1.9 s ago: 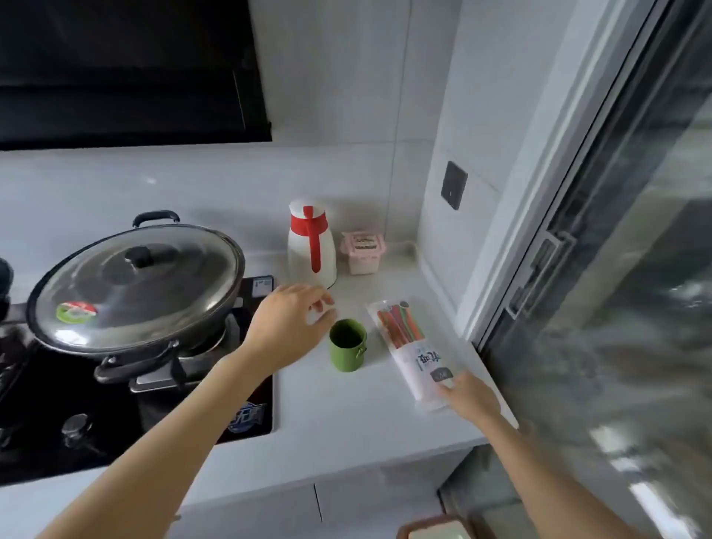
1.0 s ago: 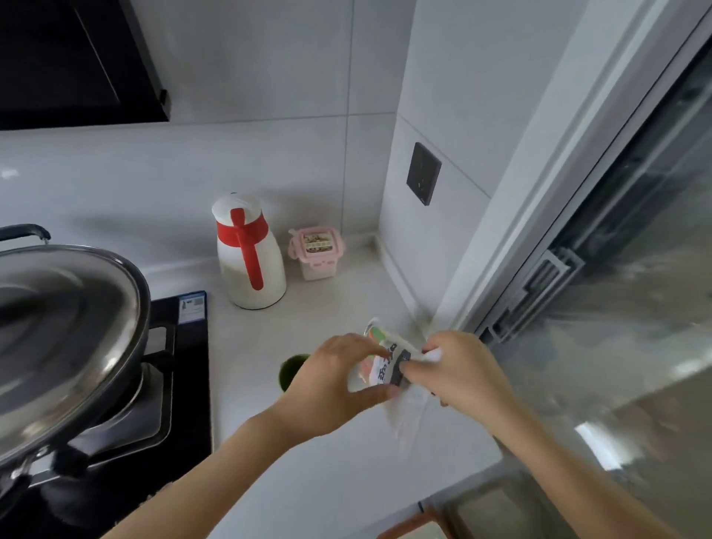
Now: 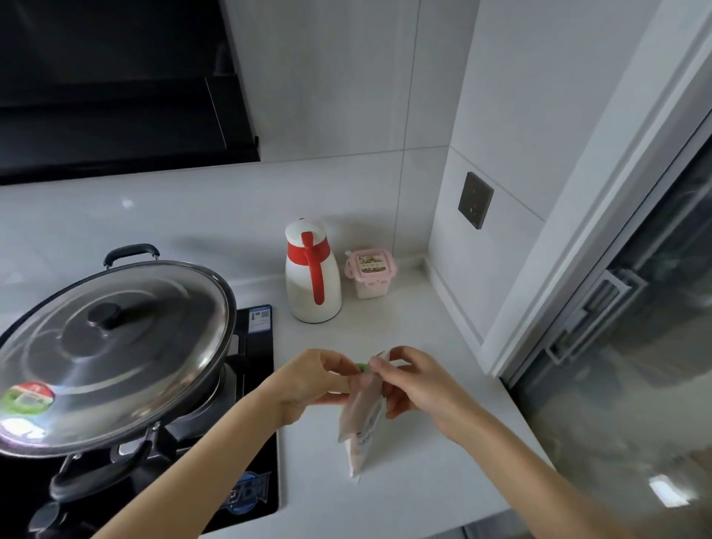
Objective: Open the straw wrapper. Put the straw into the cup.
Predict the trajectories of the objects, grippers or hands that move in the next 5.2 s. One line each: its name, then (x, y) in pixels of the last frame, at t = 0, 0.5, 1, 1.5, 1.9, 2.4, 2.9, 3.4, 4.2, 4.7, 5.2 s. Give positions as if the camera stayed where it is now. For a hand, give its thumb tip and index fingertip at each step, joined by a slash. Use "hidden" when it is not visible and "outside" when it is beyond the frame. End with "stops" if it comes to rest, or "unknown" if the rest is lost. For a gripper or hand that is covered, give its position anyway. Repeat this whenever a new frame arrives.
plastic straw wrapper: (363, 413) (366, 426) (366, 436) (370, 460) (377, 443) (387, 423) (339, 396) (297, 245) (231, 314) (239, 367) (244, 365)
bunch of green, orange and yellow straws: hidden hidden hidden hidden hidden hidden hidden hidden (420, 286) (423, 306) (449, 285)
left hand: (372, 379)/(366, 380) (377, 386)/(373, 389) (376, 395)/(364, 401) (375, 409)/(359, 429) (356, 394)/(343, 392) (421, 480)/(373, 323) (378, 418)/(359, 336) (383, 307)/(434, 261) (321, 297)/(335, 256) (332, 343)/(334, 292) (335, 337)/(334, 287)
right hand: (367, 357)/(372, 368) (370, 372)/(368, 377) (373, 393)/(381, 412) (382, 410)/(393, 416) (405, 400)/(415, 404) (418, 365)/(437, 372) (400, 328)/(399, 336) (426, 292)/(399, 277) (419, 256)/(373, 266) (427, 255)/(402, 263) (447, 228)/(441, 259)

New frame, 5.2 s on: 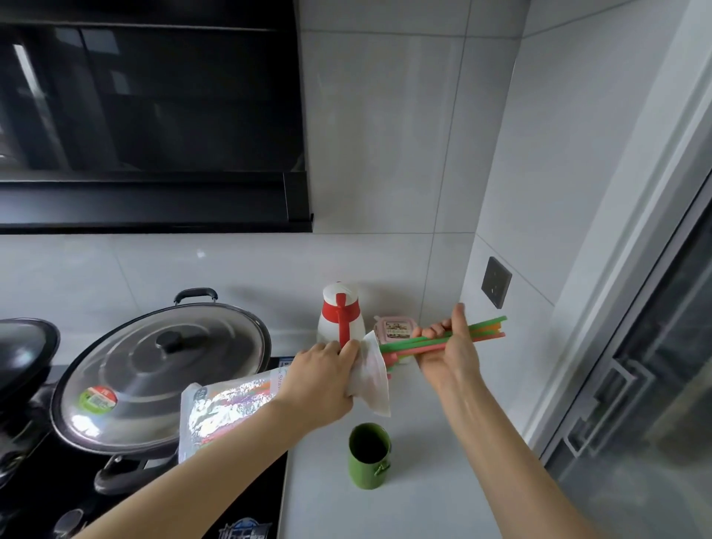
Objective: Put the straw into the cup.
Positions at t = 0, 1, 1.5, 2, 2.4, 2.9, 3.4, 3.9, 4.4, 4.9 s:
plastic straw wrapper: (270, 397) (193, 419) (199, 390) (229, 357) (249, 355) (247, 369) (237, 386) (190, 387) (205, 394) (214, 388)
bunch of green, orange and yellow straws: (436, 339) (373, 390) (380, 400) stops
bunch of pink, green and purple straws: hidden hidden (336, 346) (353, 334) (369, 333) (394, 331) (446, 341) (431, 352) (372, 401) (369, 403)
left hand: (350, 383)/(355, 339) (272, 394)/(280, 357) (279, 373)/(289, 336) (293, 392)/(314, 334) (307, 390)/(330, 336) (307, 386)/(326, 343) (301, 398)/(315, 355) (263, 370)/(273, 340) (268, 384)/(278, 353) (270, 396)/(285, 357)
right hand: (457, 301)/(449, 327) (371, 367)/(377, 384) (417, 335)/(411, 347) (384, 320)/(376, 334) (364, 337)/(360, 350) (403, 323)/(405, 318) (501, 303)/(495, 333) (445, 293)/(451, 325) (354, 371)/(363, 383) (388, 328)/(374, 332)

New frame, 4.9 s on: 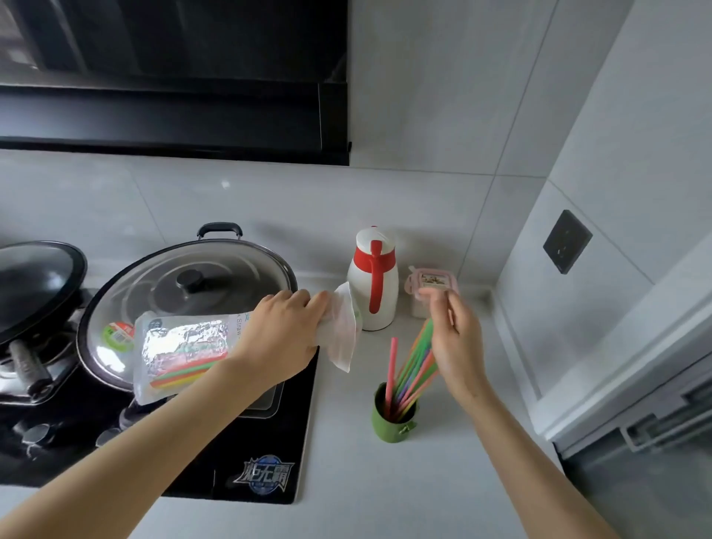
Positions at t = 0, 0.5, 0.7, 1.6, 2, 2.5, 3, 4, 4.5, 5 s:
plastic straw wrapper: (234, 343) (291, 255) (290, 229) (265, 345) (326, 413) (358, 411) (296, 416) (292, 414) (293, 414) (297, 404)
bunch of orange, pink and green straws: hidden hidden (408, 353) (424, 315) (450, 300) (493, 296) (515, 329) (432, 385) (416, 356) (405, 365)
left hand: (295, 356)/(312, 315) (357, 302)/(406, 278) (363, 303)/(405, 282) (323, 352)/(348, 313) (399, 355)/(390, 298) (418, 367)/(393, 306) (345, 360)/(320, 317) (340, 364)/(314, 319) (344, 367)/(320, 321) (346, 362)/(324, 315)
right hand: (436, 293)/(416, 296) (416, 309)/(387, 300) (403, 306)/(381, 295) (467, 276)/(430, 270) (483, 221)/(470, 243) (597, 159)/(573, 221) (612, 212)/(599, 266) (455, 324)/(452, 357) (435, 269)/(432, 294) (414, 289)/(412, 315)

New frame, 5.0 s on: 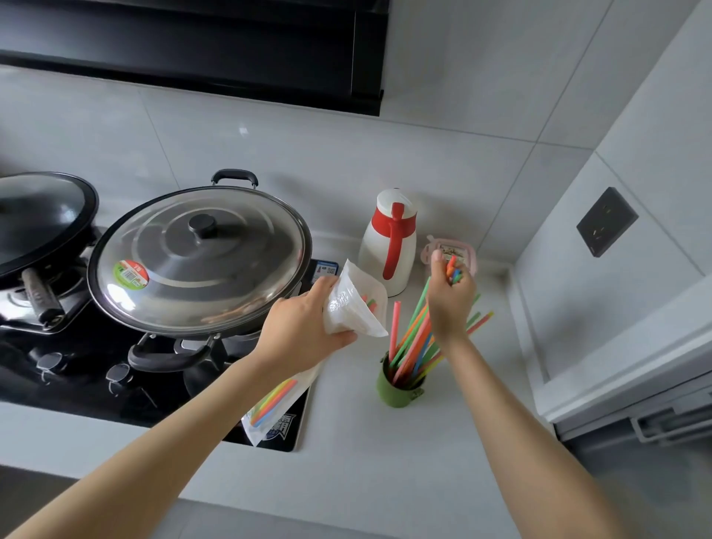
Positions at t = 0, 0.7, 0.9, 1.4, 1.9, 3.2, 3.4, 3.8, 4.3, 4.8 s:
plastic straw wrapper: (306, 358) (323, 354) (328, 350) (370, 321) (411, 181) (297, 310) (290, 307) (246, 291) (251, 307) (250, 310)
bunch of orange, pink and green straws: (423, 331) (437, 356) (437, 356) (437, 356) (437, 356) (437, 356) (437, 356) (437, 356) hidden hidden
bunch of orange, yellow and green straws: hidden hidden hidden hidden hidden (484, 274) (501, 275) (587, 298) (452, 339) (425, 341)
bunch of purple, blue and yellow straws: hidden hidden hidden hidden hidden hidden hidden (396, 248) (396, 269) (393, 271)
left hand: (359, 321)/(341, 272) (379, 319)/(361, 267) (385, 316)/(368, 264) (463, 331)/(482, 276) (462, 274)/(519, 267) (374, 311)/(385, 276) (364, 309)/(374, 276) (336, 265)/(337, 234) (335, 280)/(337, 251) (336, 282)/(339, 251)
right hand: (437, 255)/(431, 282) (425, 292)/(419, 295) (437, 285)/(433, 282) (534, 302)/(493, 295) (496, 281)/(473, 264) (583, 227)/(555, 244) (679, 209)/(642, 242) outside (501, 250)/(485, 286) (423, 286)/(424, 295)

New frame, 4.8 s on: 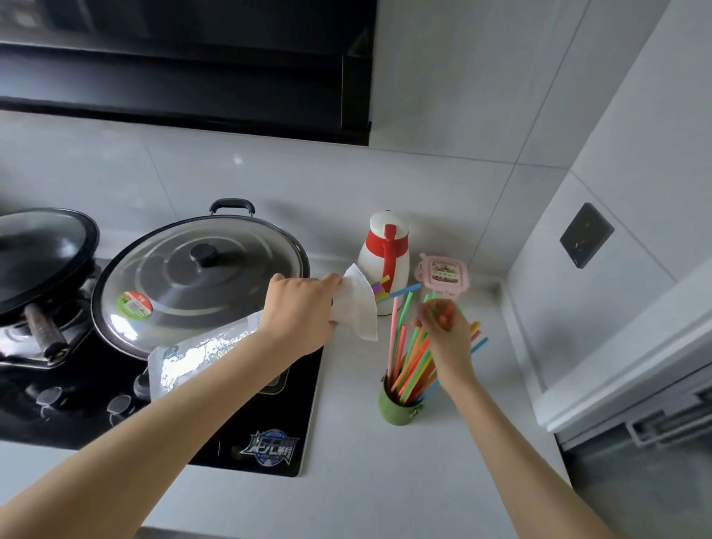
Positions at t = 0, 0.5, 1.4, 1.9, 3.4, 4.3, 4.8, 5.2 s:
plastic straw wrapper: (254, 336) (262, 328) (326, 199) (292, 307) (234, 428) (244, 413) (270, 391) (329, 227)
bunch of purple, blue and yellow straws: (389, 291) (401, 290) (445, 346) (470, 313) (461, 327) (420, 357) (421, 372) (421, 372)
few green, orange and pink straws: hidden hidden hidden hidden (223, 436) (229, 423) (247, 417) (301, 232)
left hand: (336, 304)/(337, 274) (350, 302)/(349, 271) (395, 278)/(436, 271) (346, 321)/(378, 311) (309, 365)/(305, 340) (317, 356)/(317, 330) (359, 346)/(353, 310) (410, 280)/(445, 260)
right hand: (418, 304)/(420, 312) (447, 289)/(437, 281) (440, 309)/(425, 302) (479, 306)/(444, 280) (480, 248)/(480, 282) (408, 320)/(408, 331) (447, 293)/(427, 294) (462, 285)/(445, 285)

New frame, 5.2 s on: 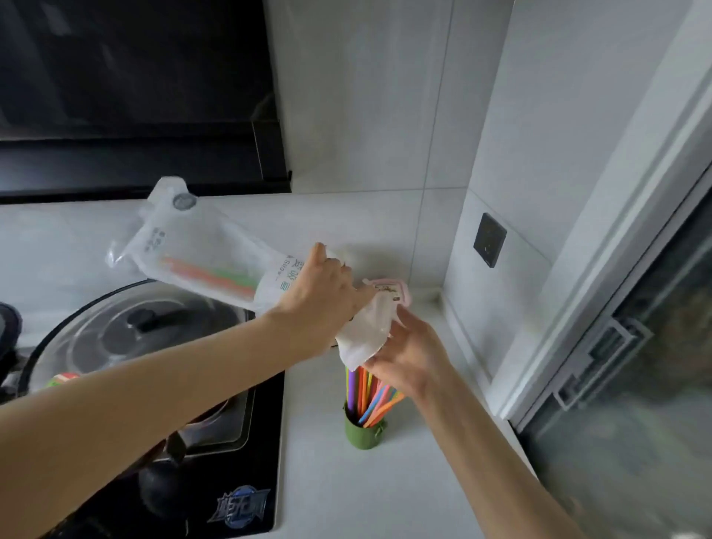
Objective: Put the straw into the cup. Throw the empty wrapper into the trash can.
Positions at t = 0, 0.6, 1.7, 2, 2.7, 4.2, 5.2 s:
plastic straw wrapper: (254, 272) (293, 203) (241, 367) (190, 385) (163, 395) (294, 413) outside
few green, orange and pink straws: (228, 281) (293, 226) (395, 313) (467, 314) (363, 351) hidden hidden
left hand: (335, 305)/(362, 282) (323, 293)/(370, 282) (327, 352)/(323, 313) (292, 361)/(279, 307) (266, 370)/(254, 319) (334, 418)/(320, 332) outside
right hand: (381, 301)/(367, 304) (363, 317)/(347, 318) (412, 285)/(380, 287) (521, 257)/(507, 294) (346, 316)/(357, 337) (354, 358)/(371, 347) outside

